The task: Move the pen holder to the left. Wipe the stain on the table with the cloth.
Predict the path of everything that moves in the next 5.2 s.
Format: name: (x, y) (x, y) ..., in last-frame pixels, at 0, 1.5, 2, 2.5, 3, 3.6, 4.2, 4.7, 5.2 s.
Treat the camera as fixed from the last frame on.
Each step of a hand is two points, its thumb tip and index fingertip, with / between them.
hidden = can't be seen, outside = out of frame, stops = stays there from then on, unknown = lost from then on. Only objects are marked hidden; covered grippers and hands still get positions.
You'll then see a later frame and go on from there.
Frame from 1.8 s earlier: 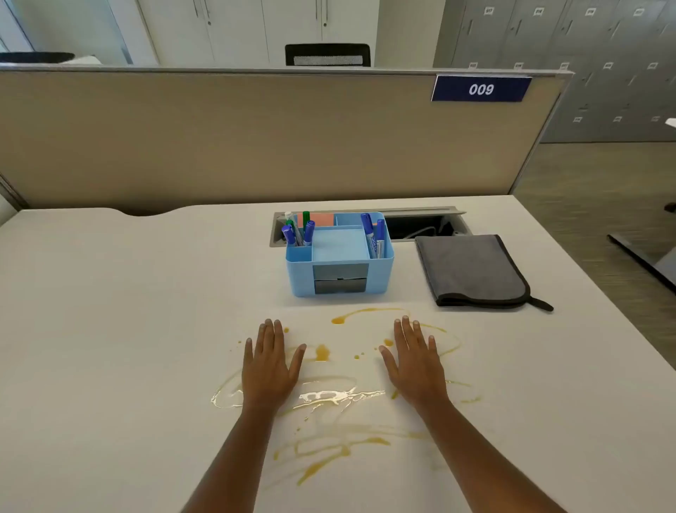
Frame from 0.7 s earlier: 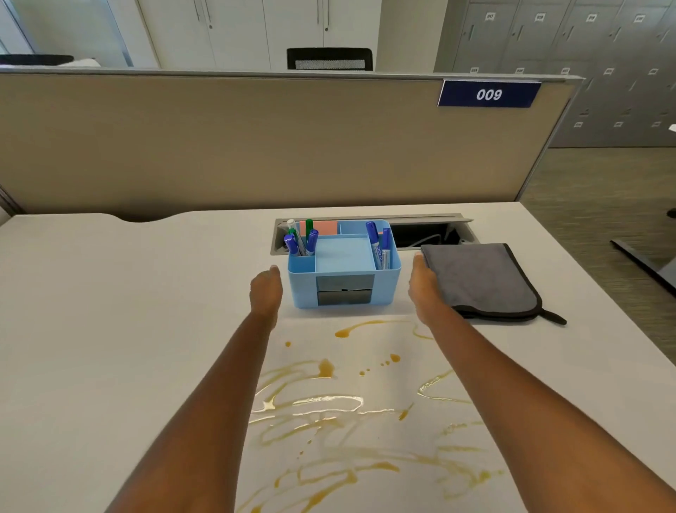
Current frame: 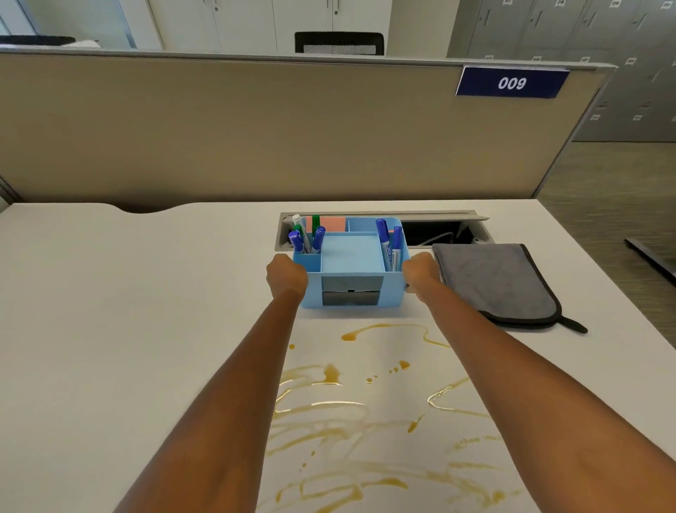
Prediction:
light blue pen holder: (352, 265) (230, 269) stops
gray cloth with black trim: (496, 285) (496, 285) (496, 285) (496, 282) (508, 266) (402, 337) (391, 363) (467, 356) (371, 365)
left hand: (295, 264)/(293, 266) (165, 273)/(161, 270) (212, 277)/(182, 253) (253, 323)/(235, 306) (227, 333)/(224, 316) (223, 349)/(221, 326) (216, 354)/(221, 330) (214, 357)/(218, 334) (205, 362)/(214, 339)
right hand: (402, 264)/(406, 266) (272, 258)/(289, 258) (351, 273)/(357, 273) (452, 310)/(473, 290) (496, 265)/(503, 276) (390, 351)/(386, 333) (328, 379)/(358, 332) (421, 340)/(435, 313) (319, 374)/(326, 355)

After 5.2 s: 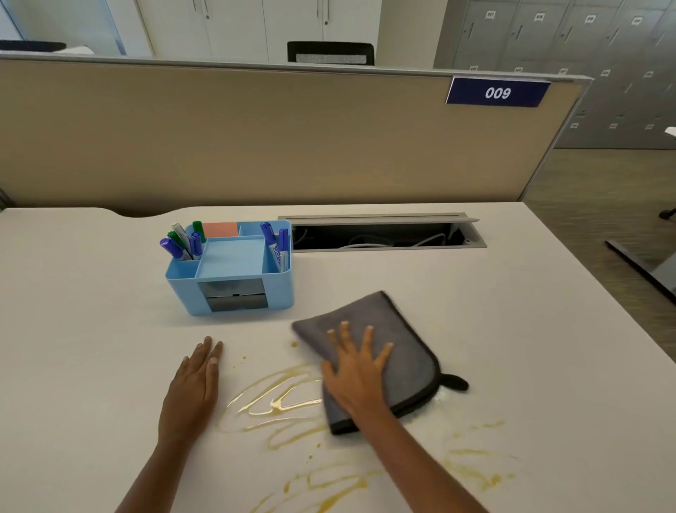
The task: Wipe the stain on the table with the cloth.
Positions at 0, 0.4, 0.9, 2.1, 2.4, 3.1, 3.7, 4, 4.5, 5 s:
gray cloth with black trim: (372, 360) (444, 343) (372, 350) (386, 394) (534, 432) (529, 398) (336, 416) (460, 384) (339, 425) (323, 416)
left hand: (210, 361)/(218, 339) (213, 371)/(215, 345) (207, 368)/(209, 346) (203, 408)/(209, 376) (205, 408)/(208, 377) (208, 409)/(209, 377) (206, 409)/(209, 377) (206, 408)/(207, 377) (263, 366)/(244, 340) (389, 435)/(350, 389)
right hand: (322, 369)/(327, 352) (399, 334)/(408, 305) (324, 349)/(330, 332) (342, 400)/(342, 380) (477, 405)/(494, 370) (471, 369)/(490, 346) (297, 465)/(289, 421) (408, 376)/(413, 345) (301, 478)/(290, 440) (461, 387)/(457, 372)

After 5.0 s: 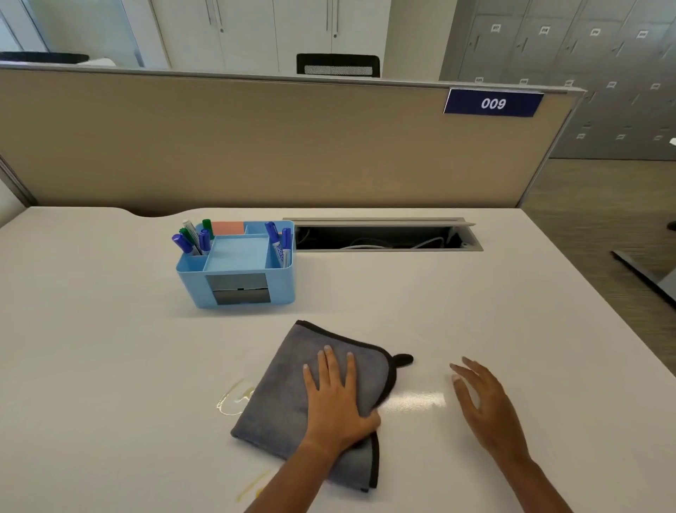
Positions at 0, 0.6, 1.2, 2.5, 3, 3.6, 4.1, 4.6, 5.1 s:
gray cloth with black trim: (317, 400) (302, 418) (246, 436) (326, 391) (407, 425) (245, 395) (334, 376) (274, 368) (342, 354)
left hand: (380, 422)/(346, 380) (355, 444)/(342, 398) (307, 447)/(286, 408) (372, 413)/(354, 388) (446, 484)/(435, 436) (306, 392)/(281, 380) (386, 388)/(368, 365) (324, 371)/(298, 351) (391, 361)/(373, 359)
right hand: (449, 378)/(447, 365) (452, 380)/(451, 362) (455, 378)/(451, 362) (518, 397)/(504, 376) (512, 402)/(503, 381) (506, 401)/(501, 378) (500, 402)/(502, 378) (501, 403)/(502, 377) (497, 398)/(501, 375)

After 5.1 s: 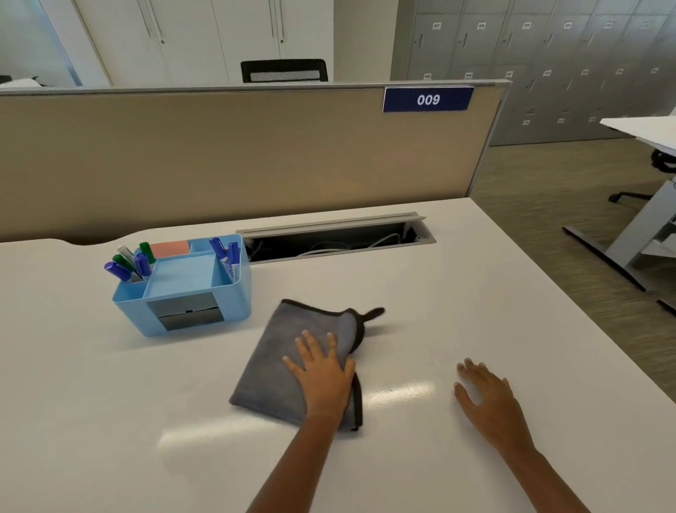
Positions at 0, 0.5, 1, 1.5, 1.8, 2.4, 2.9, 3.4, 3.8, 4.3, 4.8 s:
gray cloth with black trim: (302, 364) (347, 363) (372, 341) (412, 400) (317, 403) (315, 453) (251, 366) (346, 347) (222, 435) (391, 370) (227, 472)
left hand: (351, 365)/(335, 364) (316, 387)/(312, 378) (240, 372)/(238, 366) (193, 401)/(194, 374) (154, 395)/(161, 371) (127, 401)/(149, 375) (138, 402)/(152, 379) (146, 404)/(160, 378) (139, 403)/(152, 378) (148, 416)/(163, 387) (138, 414)/(155, 387)
right hand: (456, 386)/(459, 363) (302, 395)/(310, 352) (336, 366)/(339, 332) (373, 452)/(368, 380) (277, 459)/(273, 408) outside/(299, 472) (217, 396)/(212, 364) (317, 367)/(318, 336) (200, 510)/(191, 474) (373, 418)/(359, 374) outside

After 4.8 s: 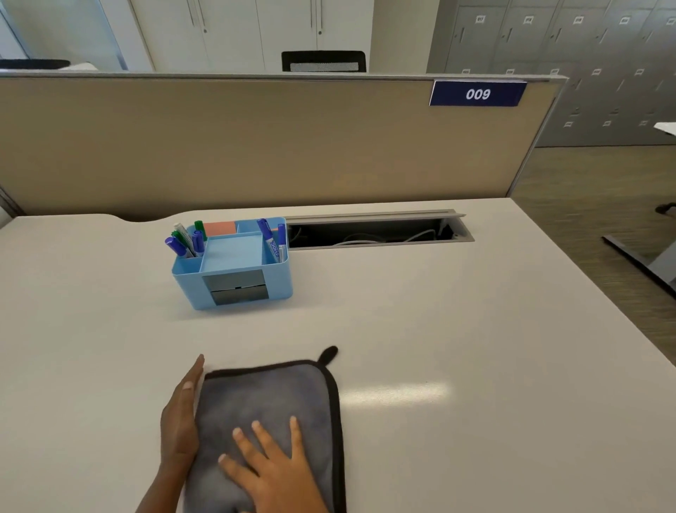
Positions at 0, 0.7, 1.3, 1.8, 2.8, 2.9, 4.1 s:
gray cloth with black trim: (266, 442) (440, 339) (307, 435) (491, 381) (374, 338) (407, 347) (368, 382)
left hand: (188, 379)/(202, 357) (201, 385)/(214, 360) (192, 385)/(207, 362) (196, 386)/(213, 364) (193, 387)/(215, 365) (193, 386)/(215, 365) (275, 362)/(275, 345)
right hand: (225, 504)/(221, 479) (410, 351)/(413, 320) (298, 505)/(270, 465) (468, 410)/(455, 362) (345, 379)/(340, 363) (380, 385)/(373, 355) (386, 425)/(356, 404)

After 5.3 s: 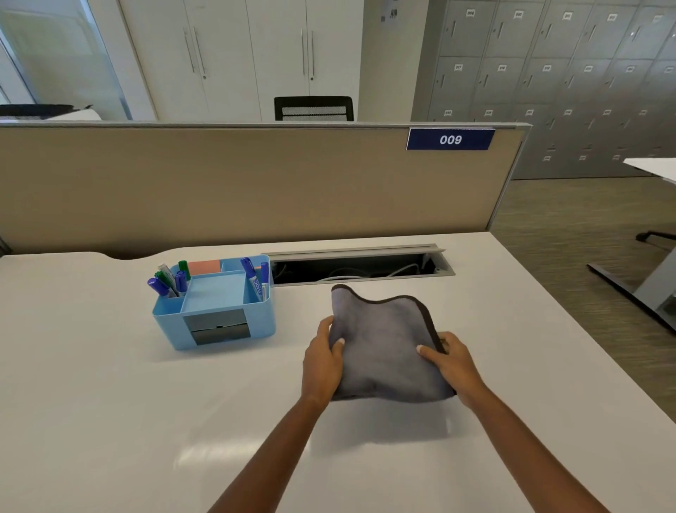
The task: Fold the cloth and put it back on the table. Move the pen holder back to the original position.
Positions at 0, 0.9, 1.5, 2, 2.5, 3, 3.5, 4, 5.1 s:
light blue pen holder: (215, 305) (215, 305) (215, 305) (215, 305) (215, 305) (215, 305) (217, 303) (269, 284) (321, 295)
gray cloth with black trim: (387, 347) (409, 301) (411, 307) (418, 307) (425, 307) stops
left hand: (341, 335)/(336, 315) (387, 313)/(374, 293) (383, 316)/(374, 301) (398, 318)/(386, 302) (336, 314)/(331, 316) (162, 305)/(129, 312) (162, 319)/(157, 324) (213, 292)/(211, 296) (269, 299)/(270, 304)
right hand: (417, 348)/(425, 340) (441, 302)/(442, 287) (446, 307)/(451, 294) (444, 309)/(451, 298) (403, 304)/(409, 292) (283, 291)/(284, 302) (257, 290)/(271, 293) (320, 277)/(323, 284) (373, 291)/(372, 299)

